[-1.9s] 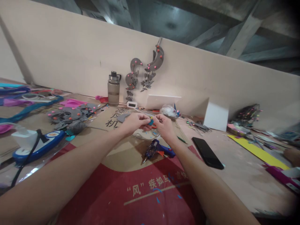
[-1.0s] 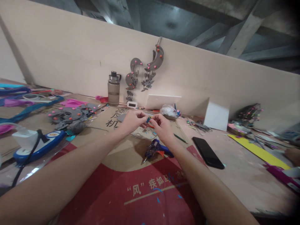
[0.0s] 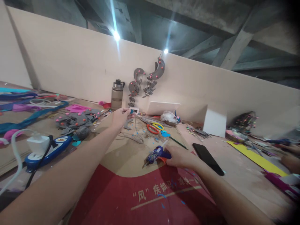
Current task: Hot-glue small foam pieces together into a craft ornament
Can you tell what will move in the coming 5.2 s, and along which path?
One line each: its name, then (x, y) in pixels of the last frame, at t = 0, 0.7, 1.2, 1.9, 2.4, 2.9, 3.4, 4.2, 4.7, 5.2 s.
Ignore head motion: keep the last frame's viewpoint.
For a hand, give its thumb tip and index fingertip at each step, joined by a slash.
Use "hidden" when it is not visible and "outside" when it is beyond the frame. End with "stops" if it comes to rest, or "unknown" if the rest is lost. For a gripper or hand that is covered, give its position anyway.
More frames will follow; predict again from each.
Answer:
blue hot glue gun: (157, 154) (165, 122) (168, 125) (167, 126) (167, 125) (167, 126) (167, 126) (161, 148) stops
small blue foam piece: (132, 112) (143, 117) (146, 119) (147, 120) (147, 119) (147, 120) (144, 118) (150, 120) (149, 121) (153, 123)
gray twine strand: (135, 125) (140, 130) (142, 132) (143, 132) (144, 132) (144, 133) (142, 131) (143, 135) hidden hidden
left hand: (131, 111)/(131, 111) (144, 115)/(143, 116) (148, 117)/(146, 118) (149, 118)/(147, 120) (148, 117)/(146, 119) (148, 118)/(146, 120) (145, 116)/(144, 117) (149, 120)/(151, 119) (148, 120)/(151, 120) (152, 122)/(152, 121)
right hand: (169, 160)/(165, 157) (159, 129)/(159, 127) (162, 133)/(161, 129) (161, 133)/(161, 129) (162, 133)/(161, 129) (162, 133)/(161, 129) (161, 133)/(161, 131) (164, 136)/(168, 141) (151, 124)/(156, 121) (156, 123)/(156, 125)

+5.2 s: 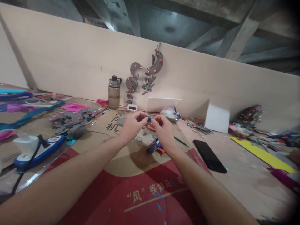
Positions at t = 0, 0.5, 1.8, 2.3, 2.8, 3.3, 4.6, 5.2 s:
blue hot glue gun: (155, 146) (155, 146) (155, 146) (155, 146) (155, 146) (155, 146) (157, 145) (169, 115)
small blue foam piece: (150, 119) (152, 121) (151, 122) (150, 123) (152, 124) (151, 125) (131, 109) (135, 111)
left hand: (148, 118)/(149, 117) (152, 120)/(153, 120) (150, 120)/(151, 123) (150, 120)/(150, 123) (151, 121)/(151, 126) (150, 124)/(153, 125) (130, 108)/(130, 109) (133, 110)/(133, 112)
right hand: (153, 119)/(153, 121) (155, 120)/(153, 122) (153, 121)/(153, 124) (153, 122)/(154, 126) (155, 122)/(154, 124) (154, 123)/(153, 125) (166, 150)/(166, 149) (166, 124)/(166, 123)

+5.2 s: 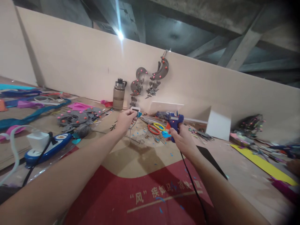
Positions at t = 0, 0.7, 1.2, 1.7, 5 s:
blue hot glue gun: (173, 120) (163, 126) (162, 126) (162, 126) (165, 126)
small blue foam piece: (139, 114) (144, 120) stops
gray twine strand: (131, 133) hidden hidden hidden (140, 131)
left hand: (138, 113)/(137, 115) (144, 118)/(143, 119) stops
right hand: (169, 129)/(169, 127) (159, 133)/(160, 127) (158, 134)/(159, 127) (158, 133)/(159, 127) (160, 133)/(158, 130)

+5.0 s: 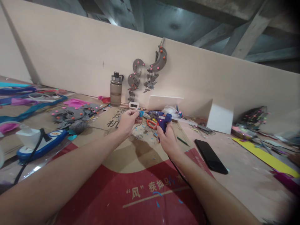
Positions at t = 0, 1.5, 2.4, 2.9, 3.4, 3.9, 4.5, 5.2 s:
blue hot glue gun: (163, 120) (156, 139) stops
small blue foam piece: (141, 114) (155, 122) (156, 123) (156, 123) (157, 125) (157, 126) (159, 129) (155, 128)
left hand: (141, 113)/(139, 114) (155, 121)/(155, 120) (156, 121)/(156, 123) (156, 121)/(155, 123) (156, 122)/(156, 124) (156, 121)/(158, 124) (155, 128)/(157, 129) (154, 126)/(154, 129)

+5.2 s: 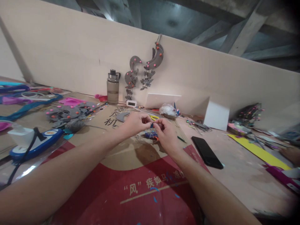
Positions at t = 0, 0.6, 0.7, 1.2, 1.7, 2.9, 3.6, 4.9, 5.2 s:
blue hot glue gun: (152, 135) (152, 135) (152, 135) (152, 135) (157, 137) (161, 117) stops
small blue foam piece: (152, 126) (153, 126) (151, 124) (120, 102) (125, 99) (141, 110) stops
gray twine strand: hidden hidden hidden (116, 118) (120, 142) (117, 155) stops
left hand: (151, 124)/(151, 126) (152, 125)/(153, 127) (149, 122)/(150, 124) (119, 100)/(118, 101) (125, 99)/(124, 99) (141, 111)/(140, 111) (144, 112)/(142, 113) stops
right hand: (155, 124)/(154, 125) (155, 124)/(154, 124) (154, 125)/(153, 123) (154, 130)/(149, 131) (158, 135)/(166, 139) (155, 123)/(155, 122) stops

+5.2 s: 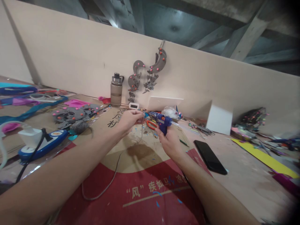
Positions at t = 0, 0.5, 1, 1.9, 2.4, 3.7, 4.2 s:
blue hot glue gun: (163, 121) (163, 120) (164, 120) (161, 133) (159, 136) stops
small blue foam piece: (146, 114) (146, 114) (145, 113) (146, 114) hidden (155, 124) (156, 124)
gray twine strand: (119, 158) (119, 158) (119, 158) (119, 159) (118, 162) (116, 180) (116, 180)
left hand: (147, 115)/(144, 116) (146, 114)/(143, 114) (145, 113)/(143, 114) (145, 115)/(145, 115) (150, 123)/(153, 124) (155, 121)/(154, 122) (155, 122)/(154, 123)
right hand: (157, 128)/(157, 123) (157, 128)/(158, 124) (158, 128)/(158, 125) (157, 137)/(161, 144) (155, 128)/(158, 126) (160, 124)/(160, 128) (160, 124)/(160, 126)

